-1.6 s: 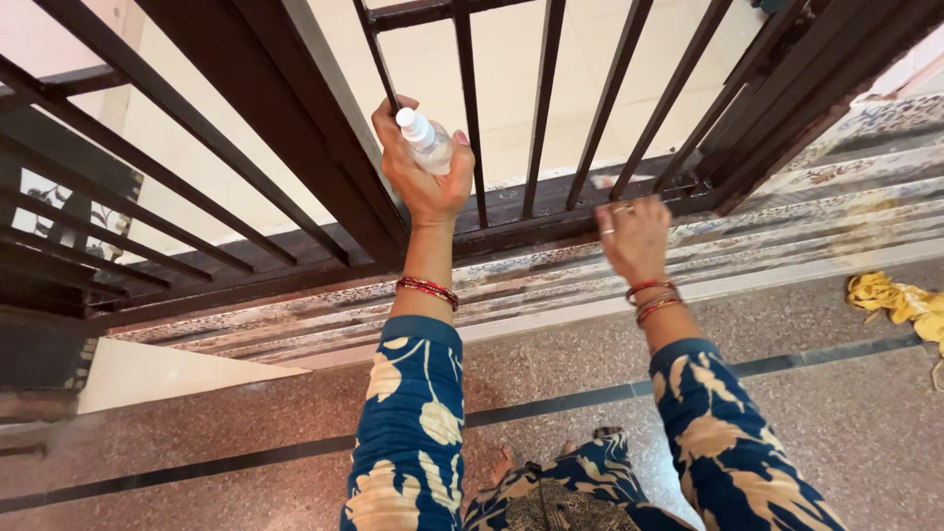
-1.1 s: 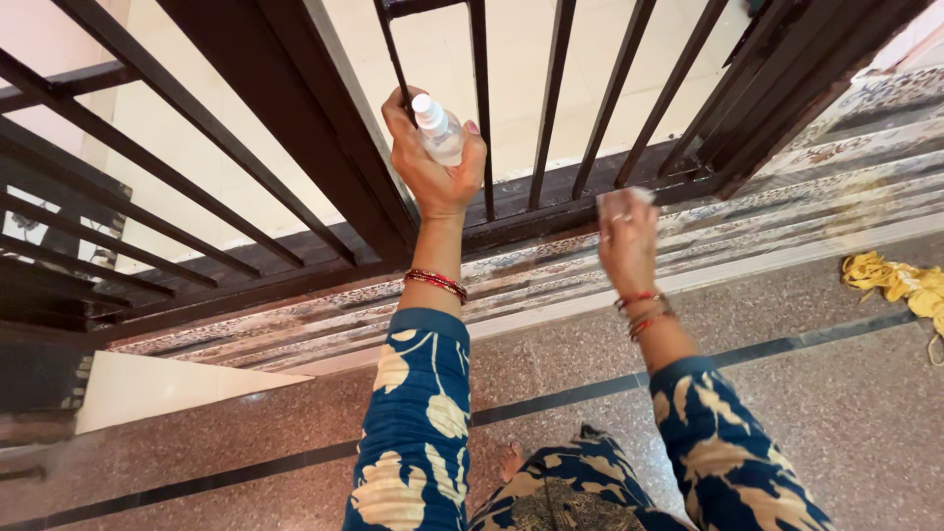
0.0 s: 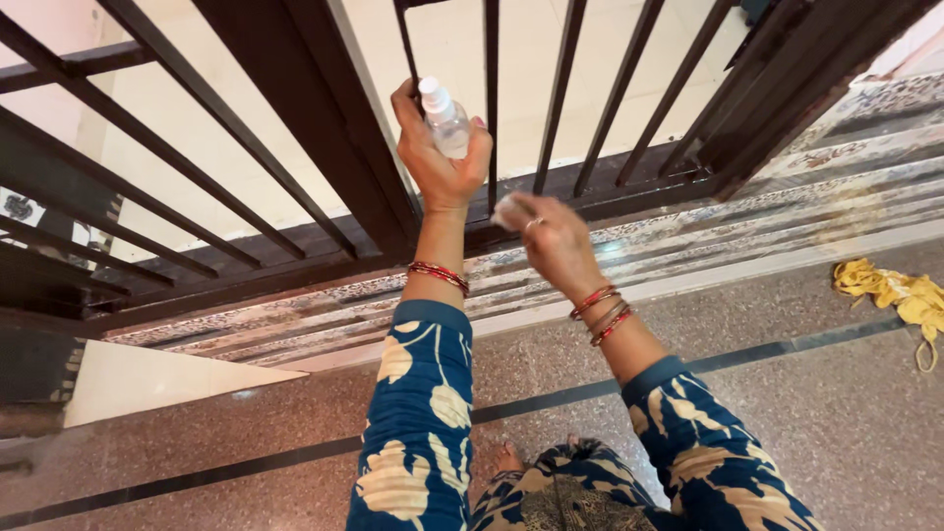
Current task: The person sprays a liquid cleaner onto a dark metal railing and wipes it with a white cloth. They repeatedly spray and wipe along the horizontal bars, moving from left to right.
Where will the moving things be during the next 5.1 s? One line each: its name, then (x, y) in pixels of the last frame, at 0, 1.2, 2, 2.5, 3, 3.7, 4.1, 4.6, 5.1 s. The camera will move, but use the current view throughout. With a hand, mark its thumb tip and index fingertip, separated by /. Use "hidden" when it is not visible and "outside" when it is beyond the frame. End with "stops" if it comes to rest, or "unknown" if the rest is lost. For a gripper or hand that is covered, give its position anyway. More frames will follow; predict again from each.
small white wiping cloth: (512, 211) (619, 112) (579, 200) (691, 51) (617, 185) (725, 89) (665, 176) (835, 12) (705, 164)
left hand: (473, 118)/(423, 80) (467, 119)/(415, 91) (464, 118)/(413, 95) (470, 120)/(416, 91) (468, 114)/(412, 89) (469, 116)/(419, 93) (468, 115)/(428, 95) stops
right hand: (530, 220)/(503, 201) (633, 134)/(633, 115) (576, 218)/(569, 203) (675, 82)/(681, 54) (616, 200)/(611, 182) (700, 111)/(706, 89) (654, 194)/(654, 180) (820, 55)/(830, 26) (696, 180)/(699, 167)

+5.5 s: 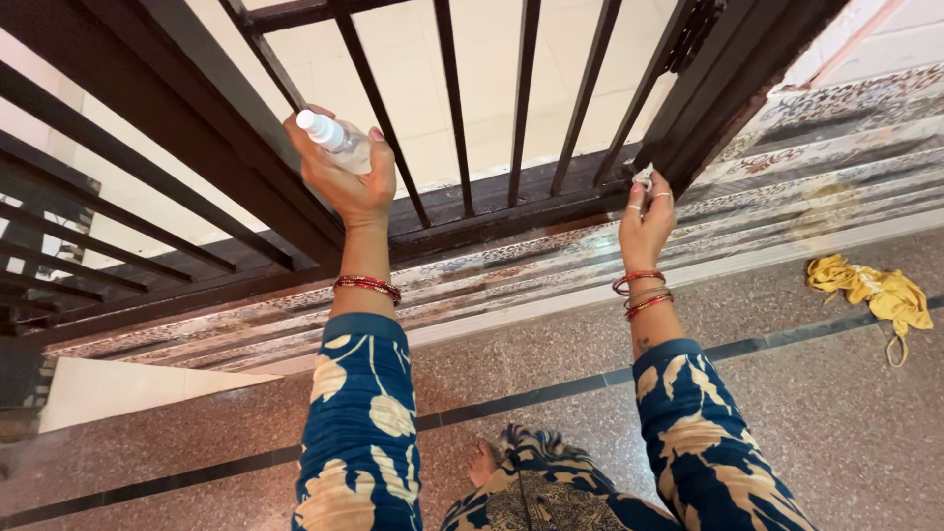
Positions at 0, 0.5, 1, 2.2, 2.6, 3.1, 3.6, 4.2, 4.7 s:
small white wiping cloth: (643, 180) (578, 202) (412, 252) (490, 223) (390, 150) (431, 230) (437, 111) (473, 205) (506, 113)
right hand: (637, 185)/(647, 170) (543, 226)/(548, 199) (402, 273)/(398, 246) (502, 229)/(491, 202) (397, 173)/(393, 156) (437, 237)/(433, 229) (444, 132)/(440, 111) (484, 214)/(478, 204) (511, 131)/(508, 112)

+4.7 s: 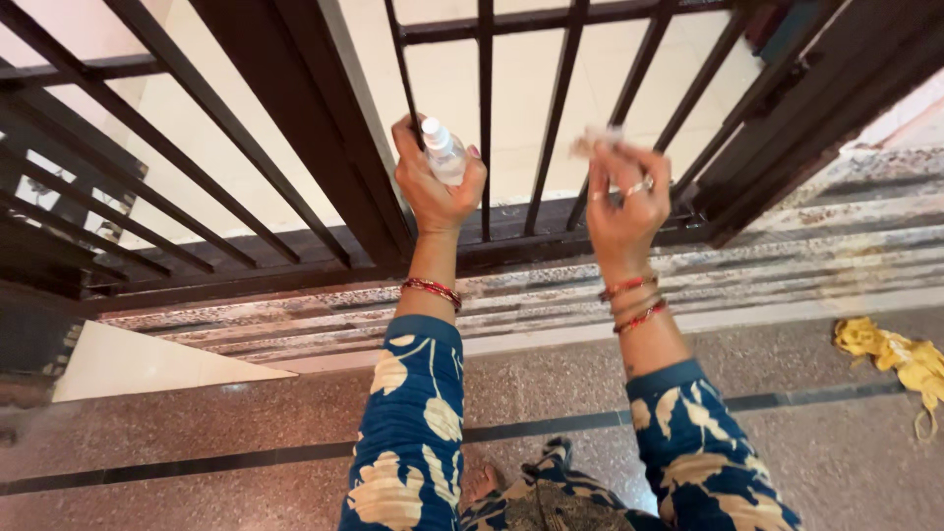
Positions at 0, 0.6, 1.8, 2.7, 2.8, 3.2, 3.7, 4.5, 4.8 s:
small white wiping cloth: (597, 142) (594, 209) (684, 198) (655, 214) (663, 220) (812, 98) (715, 203) (607, 235) (468, 259)
right hand: (597, 159)/(601, 141) (599, 231)/(595, 217) (688, 205)/(696, 190) (653, 229)/(659, 215) (663, 236)/(669, 222) (803, 113)/(853, 83) (704, 201)/(704, 200) (555, 252)/(571, 229) (459, 280)/(460, 257)

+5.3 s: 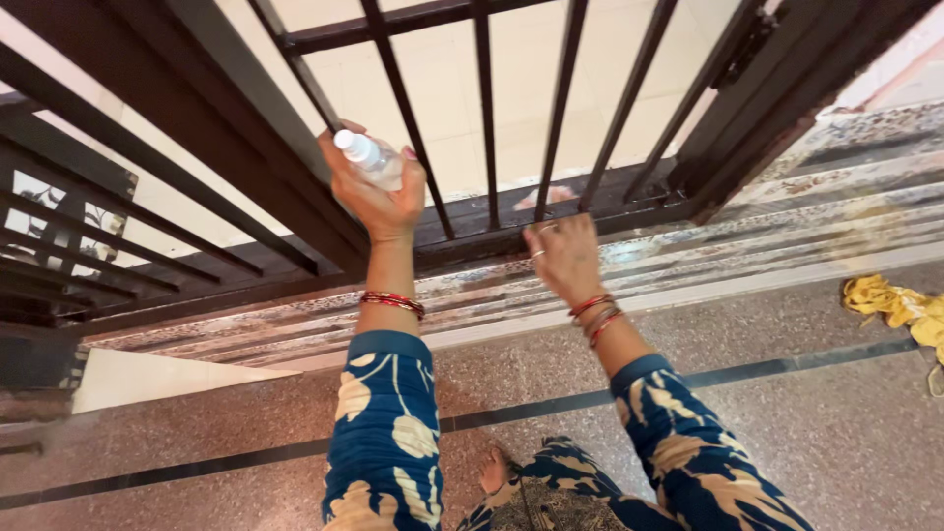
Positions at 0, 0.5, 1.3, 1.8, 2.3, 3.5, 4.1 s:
small white wiping cloth: (533, 239) (642, 219) (737, 77) (672, 200) (735, 2) (630, 71) (607, 191)
right hand: (525, 233)/(534, 224) (645, 228)/(647, 209) (721, 86)/(734, 67) (658, 205)/(659, 197) (709, 19)/(712, 8) (612, 68)/(604, 66) (595, 196)/(586, 194)

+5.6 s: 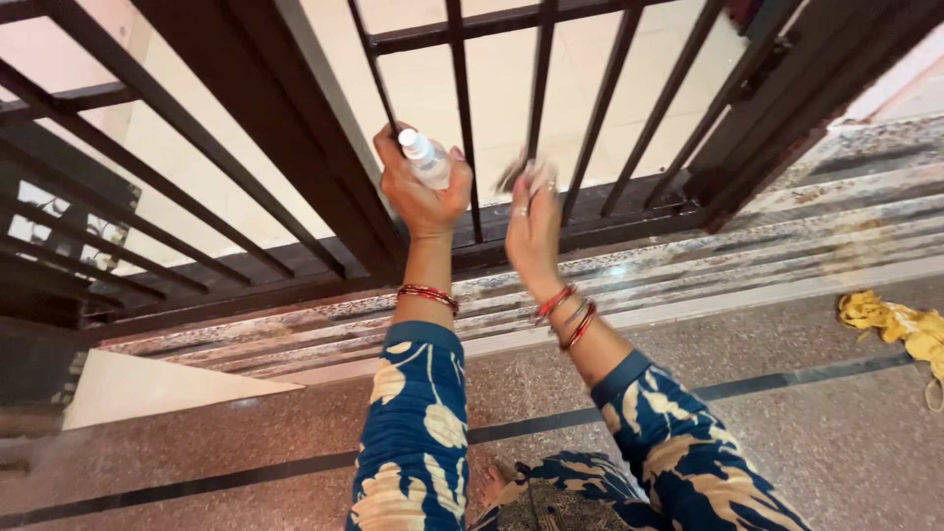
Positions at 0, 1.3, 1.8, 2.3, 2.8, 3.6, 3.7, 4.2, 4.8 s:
small clear spray bottle with white nozzle: (428, 159) (425, 167) (430, 163) (481, 249) (559, 235) (818, 71) (823, 62) (781, 55) (785, 51)
small white wiping cloth: (524, 174) (490, 189) (492, 204) (518, 216) (491, 204) (426, 178) (409, 176) (395, 122) (429, 197)
left hand: (453, 146)/(405, 124) (455, 155)/(415, 132) (458, 155)/(422, 128) (514, 242)/(447, 186) (576, 234)/(550, 201) (435, 186)/(407, 176) (411, 182)/(389, 173) (418, 123)/(403, 128) (425, 196)/(413, 183)
right hand: (522, 175)/(516, 172) (480, 193)/(476, 181) (478, 205)/(477, 201) (521, 221)/(502, 214) (568, 290)/(565, 219) (782, 70)/(828, 30) (793, 56)/(819, 24) (747, 61)/(800, 10) (762, 51)/(793, 22)

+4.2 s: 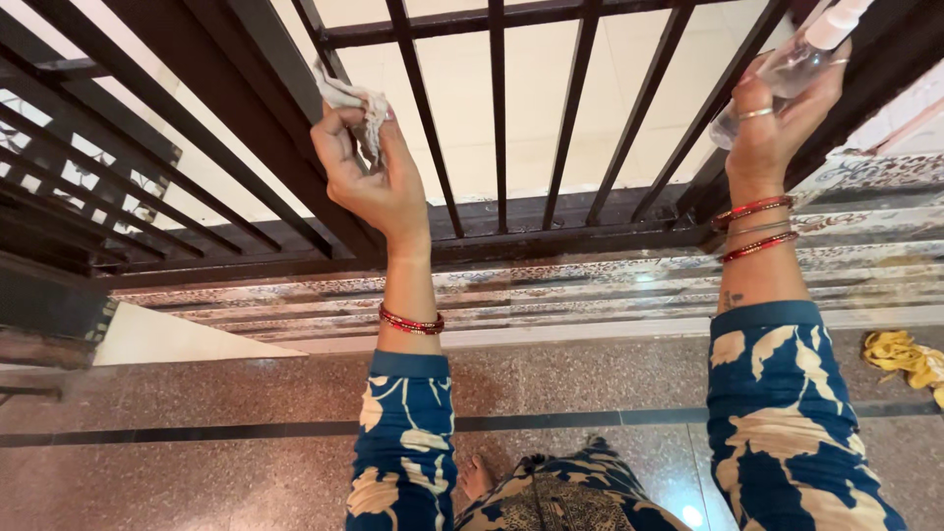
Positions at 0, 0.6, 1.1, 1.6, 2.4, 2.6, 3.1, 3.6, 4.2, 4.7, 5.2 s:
small white wiping cloth: (356, 109) (403, 188) (361, 178) (335, 120) (357, 138) (341, 79) (395, 186) (446, 203) (453, 124) (455, 226) (501, 52)
left hand: (379, 113)/(364, 116) (398, 186)/(389, 172) (342, 168)/(332, 179) (365, 135)/(375, 173) (401, 178)/(364, 134) (368, 113)/(331, 75) (410, 196)/(403, 177) (460, 224)/(439, 199) (454, 145)/(432, 115) (464, 241)/(451, 221) (525, 95)/(501, 55)
right hand: (748, 76)/(815, 25) (769, 66)/(806, 37) (763, 71)/(811, 32) (769, 61)/(819, 24) (768, 65)/(811, 29) (772, 64)/(829, 20) (770, 72)/(829, 36) (771, 73)/(832, 32) (777, 67)/(839, 25) (777, 73)/(833, 31) (773, 70)/(850, 23)

